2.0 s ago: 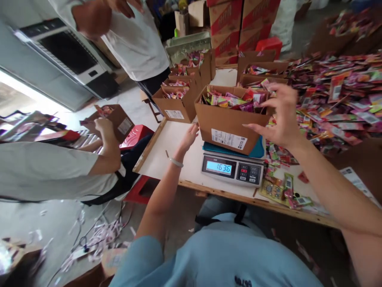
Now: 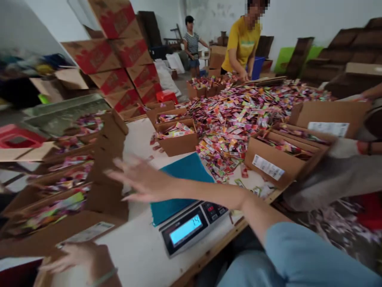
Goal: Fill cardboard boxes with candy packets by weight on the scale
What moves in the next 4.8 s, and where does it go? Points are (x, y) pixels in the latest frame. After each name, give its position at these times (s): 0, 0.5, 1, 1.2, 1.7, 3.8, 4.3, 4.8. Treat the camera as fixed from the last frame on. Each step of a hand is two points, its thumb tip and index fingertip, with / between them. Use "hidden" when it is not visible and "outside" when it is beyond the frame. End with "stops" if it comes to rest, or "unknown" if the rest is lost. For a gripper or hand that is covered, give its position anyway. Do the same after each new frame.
labelled cardboard box of candy: (273, 161) (297, 172) (209, 169) (175, 188) (175, 181) stops
right hand: (153, 183)/(144, 166) (330, 189)/(328, 183) (239, 170)/(243, 172) (184, 184)/(196, 177) (163, 139)/(163, 126) unknown

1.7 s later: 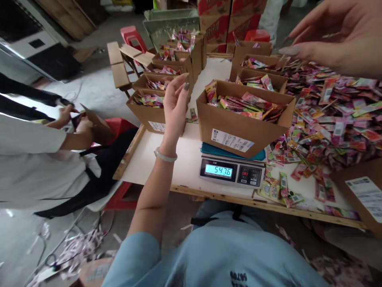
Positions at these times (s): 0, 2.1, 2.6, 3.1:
left hand: (188, 88)/(187, 77) (202, 91)/(206, 84) (181, 91)/(190, 86) (188, 109)/(194, 108)

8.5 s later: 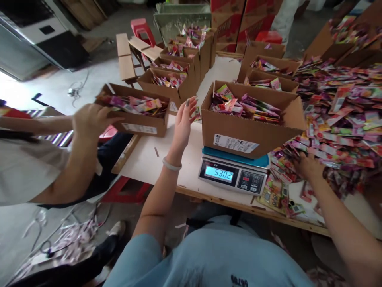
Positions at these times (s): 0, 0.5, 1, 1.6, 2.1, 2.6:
handful of candy packets: hidden hidden outside (309, 55) (346, 69) hidden
left hand: (188, 101)/(197, 98) (201, 82)/(207, 78) (209, 66)/(214, 54) (225, 78)/(236, 63) (225, 75)/(228, 64) (193, 115)/(195, 106)
right hand: (295, 159)/(299, 156) (302, 165)/(298, 156) (366, 66)/(351, 63) (339, 10)/(302, 43) outside/(349, 63) (318, 107)/(331, 94)

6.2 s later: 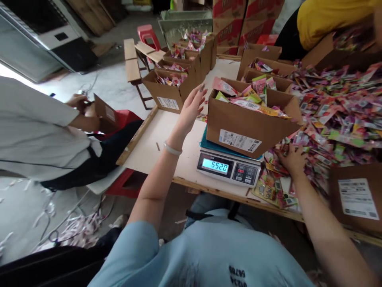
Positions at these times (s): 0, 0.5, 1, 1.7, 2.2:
handful of candy packets: hidden (321, 147) (319, 128) (312, 67) (362, 56)
left hand: (200, 87)/(207, 83) (205, 78)/(209, 74) (217, 66)/(221, 53) (238, 82)/(242, 64) (241, 77)/(240, 58)
right hand: (276, 144)/(287, 145) (316, 137)/(324, 144) unknown

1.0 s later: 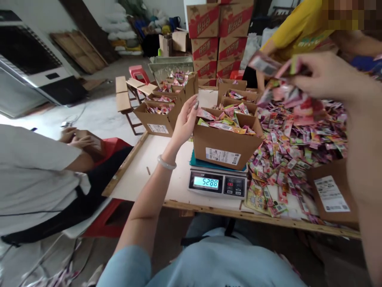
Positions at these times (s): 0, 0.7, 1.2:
handful of candy packets: (285, 141) (261, 103) (288, 96)
left hand: (197, 106)/(200, 95) (215, 114)/(216, 102) (216, 110)/(214, 98)

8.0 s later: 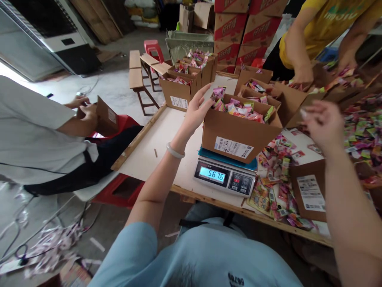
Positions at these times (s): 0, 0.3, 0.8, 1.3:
left hand: (217, 98)/(215, 84) (212, 88)/(212, 81) (207, 87)/(208, 81) (191, 110)/(193, 106)
right hand: (291, 119)/(299, 107) (245, 91)/(254, 79) (231, 68)/(236, 71) unknown

